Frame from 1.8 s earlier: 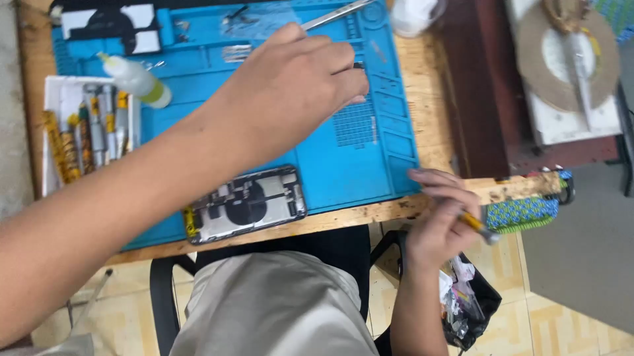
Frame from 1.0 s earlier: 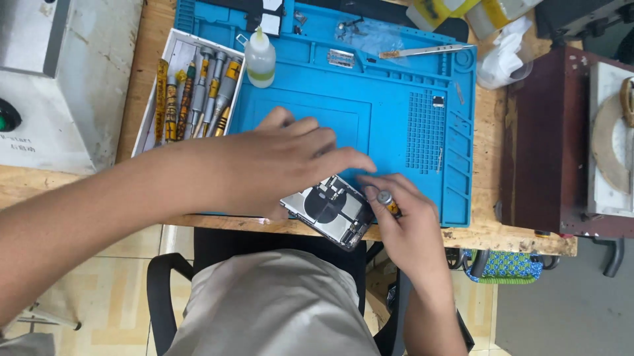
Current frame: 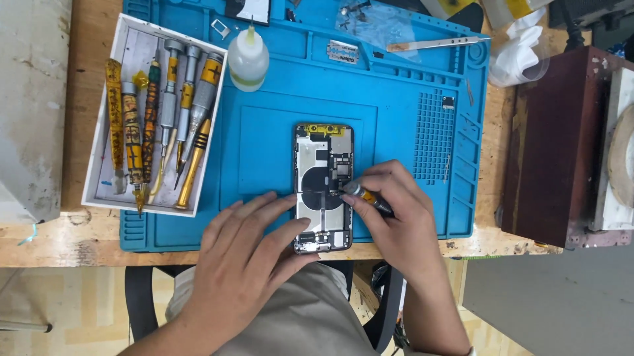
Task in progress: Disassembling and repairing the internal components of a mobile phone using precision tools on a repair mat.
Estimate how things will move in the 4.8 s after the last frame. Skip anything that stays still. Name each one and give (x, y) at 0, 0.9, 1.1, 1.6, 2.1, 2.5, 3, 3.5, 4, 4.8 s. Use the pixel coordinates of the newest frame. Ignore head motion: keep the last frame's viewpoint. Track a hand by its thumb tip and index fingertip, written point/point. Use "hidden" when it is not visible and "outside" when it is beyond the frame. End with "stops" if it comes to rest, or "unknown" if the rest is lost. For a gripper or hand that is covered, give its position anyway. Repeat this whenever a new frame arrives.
opened phone chassis: (323, 188) (317, 183) (317, 184) (314, 184) (312, 185) (310, 189) (328, 168) (297, 338) outside hidden
silver screwdriver with yellow tape: (368, 198) (339, 176) (378, 167) (354, 177) (338, 169) (352, 174) (142, 258) hidden hidden hidden
left hand: (314, 259)/(304, 221) (313, 252)/(297, 222) (311, 255)/(296, 224) (309, 254)/(295, 224) (308, 253)/(293, 225) (307, 259)/(291, 227) (347, 260)/(315, 209) (318, 341)/(264, 198) outside/(256, 270) outside/(76, 302)
right hand: (347, 196)/(353, 190) (333, 190)/(335, 181) (359, 172)/(366, 166) (343, 185)/(348, 172) (336, 180)/(337, 170) (346, 182)/(349, 180) (192, 226)/(173, 182) (389, 319)/(368, 269) outside/(389, 202) (234, 112)/(209, 77)

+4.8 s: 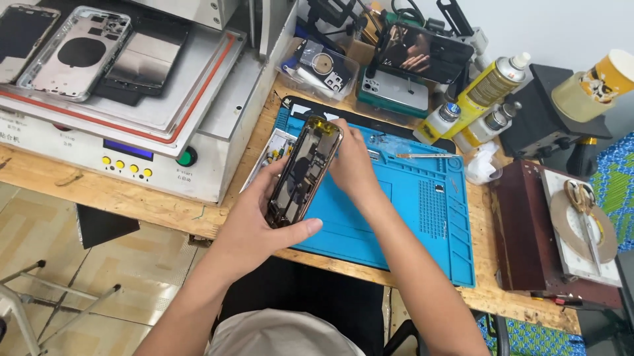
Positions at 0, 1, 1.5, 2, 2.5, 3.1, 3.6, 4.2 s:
opened phone chassis: (303, 173) (329, 165) (328, 166) (333, 169) (338, 173) (279, 124) (284, 202) (305, 212)
small squeeze bottle with needle tip: hidden (359, 262) (359, 261) (359, 261) (361, 260) (364, 236) (368, 123) (368, 128)
left hand: (318, 221)/(297, 161) (330, 222)/(309, 134) (326, 221)/(307, 134) (321, 222)/(311, 130) (319, 223)/(322, 137) (290, 179)/(248, 96) (298, 241)/(264, 179) (317, 246)/(281, 193)
right hand: (326, 150)/(323, 135) (352, 247)/(334, 212) (350, 247)/(332, 212) (350, 247)/(334, 213) (349, 247)/(337, 213) (354, 225)/(348, 208) (362, 112)/(378, 106) (404, 131)/(401, 128)

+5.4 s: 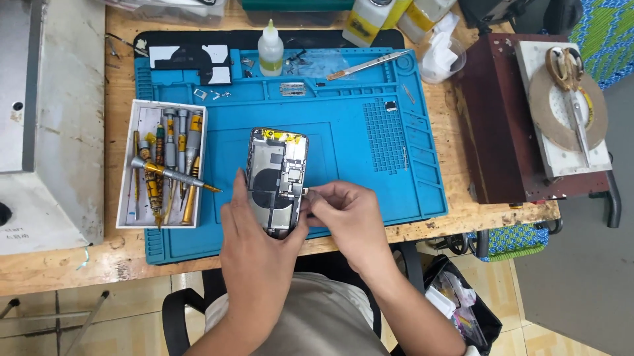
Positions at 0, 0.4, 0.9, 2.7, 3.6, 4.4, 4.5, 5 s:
opened phone chassis: (276, 182) (274, 182) (283, 190) (273, 194) (280, 195) (315, 202) stops
strip of yellow tape: (282, 136) (282, 136) (282, 136) (282, 136) (282, 136) (293, 159) stops
small dark SIM tray: (305, 192) (303, 196) (354, 198) (246, 96) stops
left hand: (303, 218)/(235, 173) (303, 216)/(236, 171) (308, 220)/(246, 181) unknown
right hand: (308, 193)/(301, 199) (308, 190)/(305, 195) (357, 206)/(354, 199) (277, 100)/(274, 96) (243, 234)/(301, 170) (312, 245)/(335, 173) (312, 245)/(334, 174) (311, 244)/(330, 176)

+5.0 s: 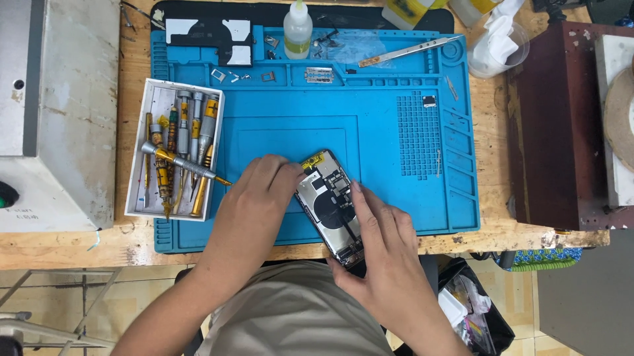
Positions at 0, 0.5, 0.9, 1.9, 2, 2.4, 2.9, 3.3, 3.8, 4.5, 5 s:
opened phone chassis: (332, 209) (331, 209) (332, 220) (340, 209) (340, 209) (340, 209) (340, 209) (335, 206) (322, 197) stops
strip of yellow tape: (312, 161) (313, 161) (308, 160) (487, 323) (509, 311) hidden hidden hidden hidden hidden hidden
left hand: (295, 188)/(297, 171) (295, 170)/(293, 170) (295, 155)/(289, 158) outside outside (353, 289)/(350, 285) outside (311, 242)/(325, 183) (300, 238)/(267, 187) (284, 209)/(256, 198) (283, 209)/(253, 195)
right hand: (325, 256)/(354, 184) (330, 262)/(367, 187) (341, 276)/(365, 196) (513, 336)/(509, 327) (513, 317)/(516, 322) (441, 295)/(443, 297) (437, 301)/(439, 299) (440, 313)/(447, 335) (326, 238)/(333, 223) (290, 182)/(288, 176) (292, 179)/(294, 181)

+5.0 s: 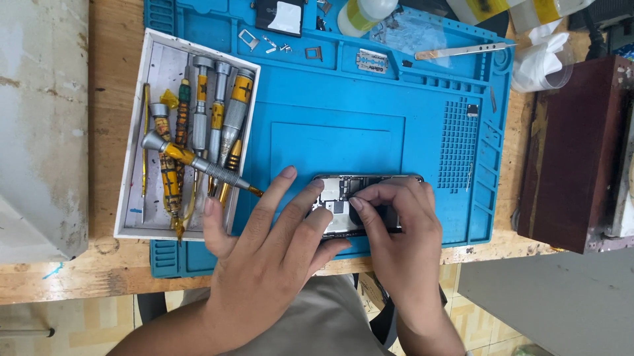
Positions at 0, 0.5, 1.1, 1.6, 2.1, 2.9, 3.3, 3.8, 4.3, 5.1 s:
left hand: (354, 239)/(320, 221) (353, 241)/(318, 224) (355, 241)/(318, 221) (355, 242)/(320, 205) (351, 242)/(317, 206) (352, 241)/(317, 207) (350, 240)/(315, 208) (348, 243)/(316, 208) (351, 248)/(321, 206) (161, 279)/(118, 261)
right hand: (358, 198)/(362, 201) (360, 198)/(358, 196) (359, 199)/(361, 202) (359, 202)/(361, 200) (349, 207)/(346, 200) (348, 204)/(351, 198) (348, 200)/(351, 201) (357, 210)/(366, 204) (360, 258)/(376, 188) (305, 276)/(329, 230)

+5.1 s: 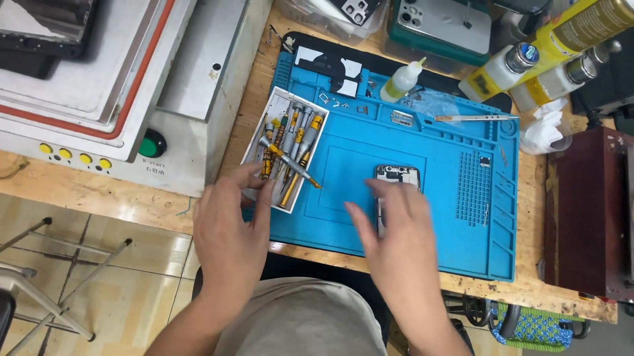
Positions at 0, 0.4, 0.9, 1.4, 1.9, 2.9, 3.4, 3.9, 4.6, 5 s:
opened phone chassis: (396, 198) (420, 223) (415, 211) (404, 215) (400, 210) (397, 208) (401, 219) (395, 211) (400, 213) (401, 214)
silver screwdriver with yellow tape: (289, 162) (278, 161) (489, 199) (501, 195) (454, 185) (430, 188) (422, 187) (423, 181) (433, 186) (431, 185)
left hand: (273, 189)/(261, 169) (296, 201)/(283, 180) (402, 281)/(401, 237) (388, 281)/(395, 252) (386, 269)/(394, 244) (386, 264)/(391, 243) (386, 282)/(396, 250) (383, 267)/(387, 245) (389, 271)/(391, 248) (388, 273)/(392, 247)
right hand: (348, 209)/(366, 184) (318, 189)/(312, 178) (475, 199)/(537, 178) (487, 182)/(552, 174) (437, 175)/(486, 154) (423, 180)/(450, 156) (432, 184)/(453, 165) (423, 179)/(445, 158) (430, 183)/(451, 164) (421, 188)/(458, 162)

